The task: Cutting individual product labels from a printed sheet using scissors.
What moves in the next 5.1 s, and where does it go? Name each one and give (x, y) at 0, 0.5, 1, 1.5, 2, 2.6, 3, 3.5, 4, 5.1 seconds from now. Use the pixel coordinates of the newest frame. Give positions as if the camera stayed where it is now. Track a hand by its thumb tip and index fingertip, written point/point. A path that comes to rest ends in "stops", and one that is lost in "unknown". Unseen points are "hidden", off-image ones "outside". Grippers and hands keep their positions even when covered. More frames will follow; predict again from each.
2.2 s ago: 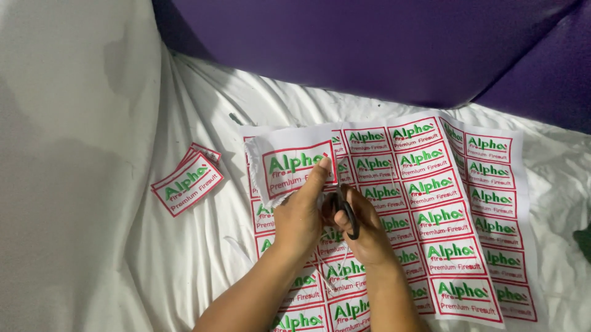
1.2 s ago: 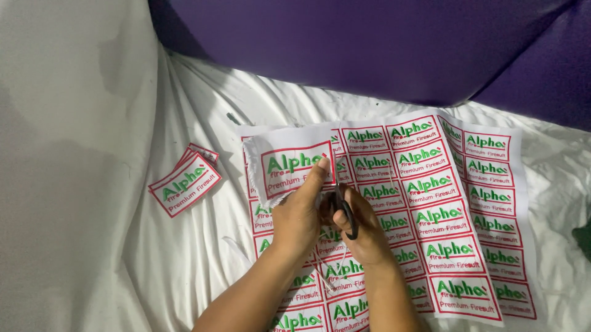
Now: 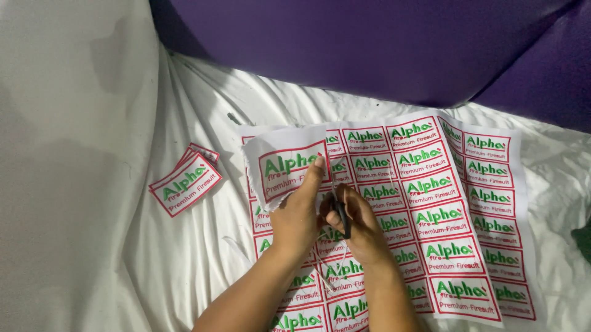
black-handled scissors: (336, 198) (335, 196) (339, 198) (340, 197) (342, 197) (348, 194) (352, 192) (404, 183) (409, 184) (405, 200)
single Alpha fabric label: (293, 170) (292, 170) (298, 171) (302, 172) (302, 172) (308, 173) (308, 171) (340, 172) (355, 164) (348, 173)
left hand: (326, 171)/(317, 173) (325, 163)/(316, 166) (332, 170)/(325, 177) (332, 177)/(327, 186) (339, 171)/(327, 195) (345, 174)/(332, 199) (346, 168)/(332, 191) (362, 189)/(358, 178) (355, 169)/(327, 134) (291, 142)/(335, 155)
right hand: (325, 210)/(332, 211) (321, 211)/(328, 211) (327, 210)/(329, 213) (329, 207)/(332, 209) (329, 206)/(335, 212) (332, 201)/(338, 202) (335, 196)/(342, 197) (373, 186)/(389, 186) (380, 184)/(396, 183) (382, 191)/(398, 198)

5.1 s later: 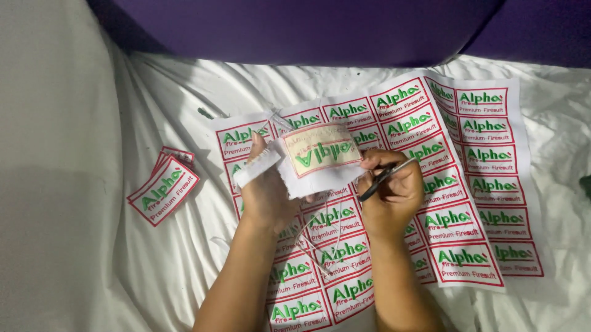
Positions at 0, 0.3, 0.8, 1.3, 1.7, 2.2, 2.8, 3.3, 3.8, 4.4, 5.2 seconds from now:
black-handled scissors: (384, 174) (392, 160) (390, 156) (395, 165) (393, 169) (320, 179) (308, 183) (308, 182) (310, 182) (313, 180) (316, 180)
single Alpha fabric label: (321, 154) (343, 152) (326, 153) (331, 156) (349, 154) (252, 120) (257, 123) (254, 125) (263, 125) (269, 125) (272, 125)
long frayed white fabric strip: (257, 168) (255, 160) (251, 160) (261, 177) (292, 159) (222, 164) (223, 165) (222, 165) (229, 164) (234, 162) (238, 161)
left hand: (253, 131)/(306, 136) (312, 166)/(319, 138) (331, 154)/(322, 154) (302, 149)/(289, 118) (354, 167)/(349, 150) (269, 129)/(266, 121) (280, 134)/(274, 131) (272, 132)/(269, 133) (283, 138)/(281, 133) (293, 141)/(289, 137) (300, 147)/(295, 141)
right hand: (359, 169)/(377, 173) (367, 159)/(385, 165) (361, 156)/(376, 154) (350, 170)/(373, 158) (346, 170)/(374, 165) (322, 204)/(313, 195) (304, 211)/(303, 199) (305, 207)/(309, 203) (305, 208)/(311, 204) (310, 207)/(313, 206) (310, 204)/(317, 204)

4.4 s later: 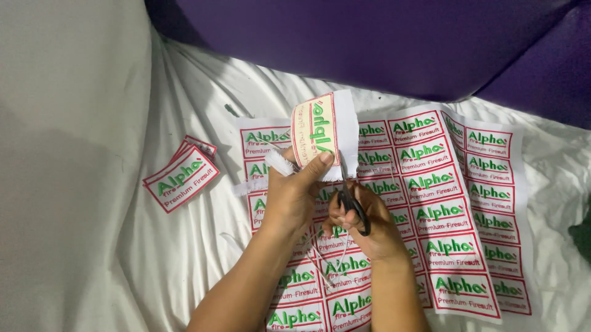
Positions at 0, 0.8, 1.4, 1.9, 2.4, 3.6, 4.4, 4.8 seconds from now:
single Alpha fabric label: (315, 132) (317, 132) (312, 144) (310, 143) (316, 148) (309, 158) (319, 165) (319, 165)
short white fabric offcut: hidden hidden hidden hidden hidden (338, 144) (348, 153) (347, 153)
left hand: (337, 150)/(329, 145) (342, 156)/(334, 151) (328, 148)/(321, 133) (325, 149)/(318, 134) (332, 154)/(327, 138) (324, 149)/(314, 139) (335, 154)/(328, 146) (333, 155)/(327, 146)
right hand: (343, 215)/(341, 215) (343, 212)/(344, 214) (337, 217)/(339, 215) (335, 217)/(340, 214) (340, 214)/(344, 213) (331, 216)/(335, 210) (339, 218)/(331, 203) (335, 218)/(329, 199)

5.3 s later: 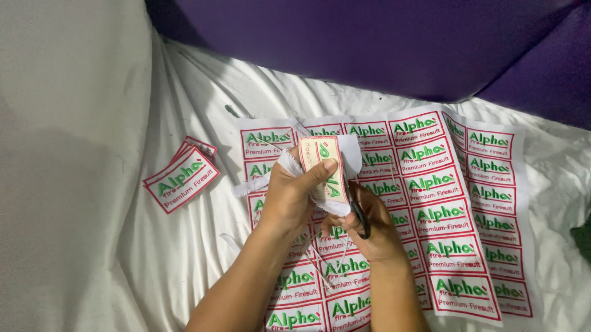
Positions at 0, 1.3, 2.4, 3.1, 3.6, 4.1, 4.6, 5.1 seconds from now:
black-handled scissors: (353, 202) (349, 201) (353, 195) (382, 180) (398, 188) (426, 186) (369, 185) (346, 195)
single Alpha fabric label: (323, 171) (321, 178) (328, 183) (333, 169) (344, 168) (376, 152) (316, 135) (302, 134)
long frayed white fabric strip: (285, 161) (284, 159) (285, 161) (274, 165) (282, 195) (281, 141) (259, 151) (259, 151)
left hand: (340, 165)/(329, 155) (336, 165)/(328, 160) (346, 167)/(337, 165) (346, 169)/(338, 161) (363, 183)/(373, 186) (357, 160)/(351, 139) (339, 166)/(332, 156) (319, 157)/(318, 153)
right hand: (334, 215)/(330, 199) (337, 218)/(325, 195) (335, 211)/(338, 205) (365, 191)/(367, 193) (368, 194)/(389, 188) (396, 183)/(417, 186) (362, 199)/(358, 202) (345, 217)/(337, 213)

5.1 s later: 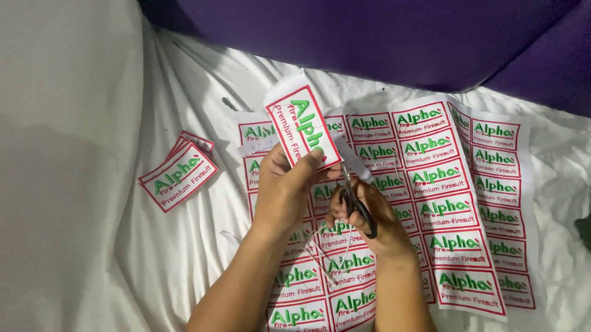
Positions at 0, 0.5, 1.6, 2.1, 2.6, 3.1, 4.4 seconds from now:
black-handled scissors: (351, 194) (349, 192) (347, 192) (347, 191) (348, 192) (353, 186) (407, 174)
single Alpha fabric label: (303, 129) (303, 130) (298, 128) (298, 128) (299, 128) (302, 131) (357, 157)
left hand: (322, 154)/(320, 149) (321, 155)/(319, 151) (317, 152)/(314, 146) (318, 153)/(316, 145) (319, 154)/(317, 145) (321, 156)/(319, 148) (376, 174)/(371, 167)
right hand: (350, 218)/(341, 212) (347, 215)/(344, 212) (339, 215)/(342, 207) (337, 216)/(343, 210) (341, 215)/(344, 210) (342, 206)/(347, 202) (381, 176)/(399, 179)

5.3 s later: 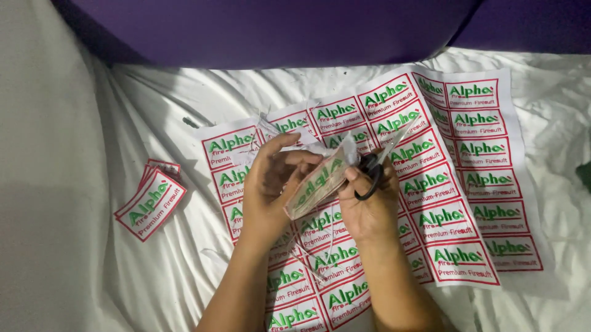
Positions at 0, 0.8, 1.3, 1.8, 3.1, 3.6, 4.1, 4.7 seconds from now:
black-handled scissors: (377, 163) (307, 185) (287, 192) (300, 187) (303, 186) (301, 187) (307, 186) (311, 186)
single Alpha fabric label: (319, 182) (241, 139) (233, 140) (247, 145) (255, 147) (254, 149) (261, 150) (265, 152)
left hand: (308, 171)/(297, 136) (263, 154)/(255, 149) (253, 150)/(250, 145) (272, 159)/(269, 158) (279, 162)/(278, 165) (282, 162)/(279, 164) (289, 168)/(286, 173) (291, 166)/(293, 172)
right hand: (352, 171)/(368, 159) (307, 212)/(303, 204) (288, 219)/(287, 214) (303, 211)/(300, 208) (306, 206)/(307, 209) (304, 209)/(303, 212) (312, 206)/(306, 209) (316, 203)/(309, 207)

